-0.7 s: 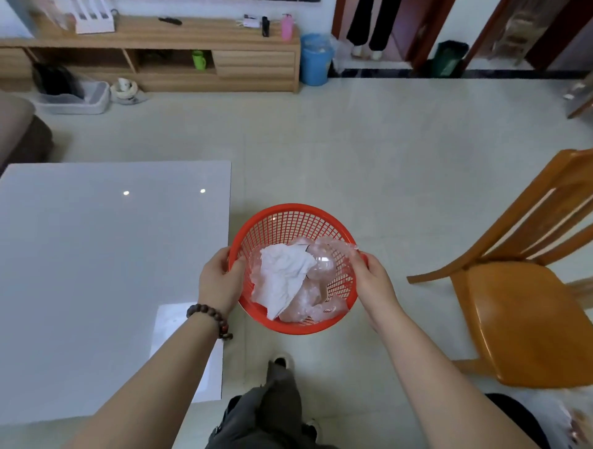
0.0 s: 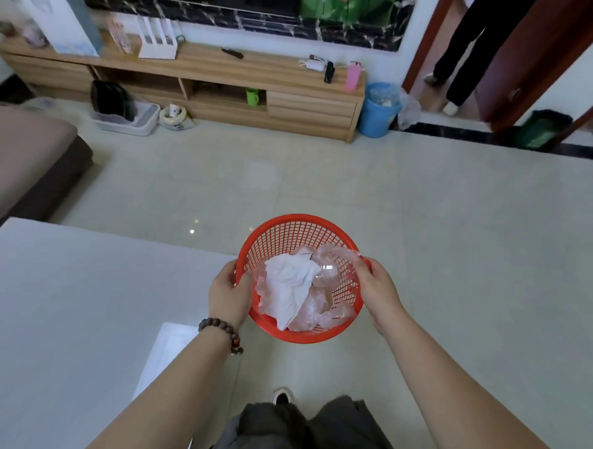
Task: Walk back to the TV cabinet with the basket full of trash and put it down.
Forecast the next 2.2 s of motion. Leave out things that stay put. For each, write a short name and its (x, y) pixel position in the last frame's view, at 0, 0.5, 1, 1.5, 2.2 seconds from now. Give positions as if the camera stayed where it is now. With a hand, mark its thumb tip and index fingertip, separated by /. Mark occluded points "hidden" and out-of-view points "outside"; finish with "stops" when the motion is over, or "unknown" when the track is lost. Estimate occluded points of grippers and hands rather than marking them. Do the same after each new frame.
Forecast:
red plastic basket with trash: (298, 278) (317, 133) (274, 70) (220, 28) (192, 55)
left hand: (248, 270)/(256, 266) (282, 128)/(287, 124) (247, 70)/(248, 68) (196, 32)/(197, 28) (178, 59)/(176, 65)
right hand: (352, 249)/(348, 256) (348, 110)/(344, 124) (294, 47)/(295, 61) (231, 9)/(232, 25) (195, 37)/(199, 51)

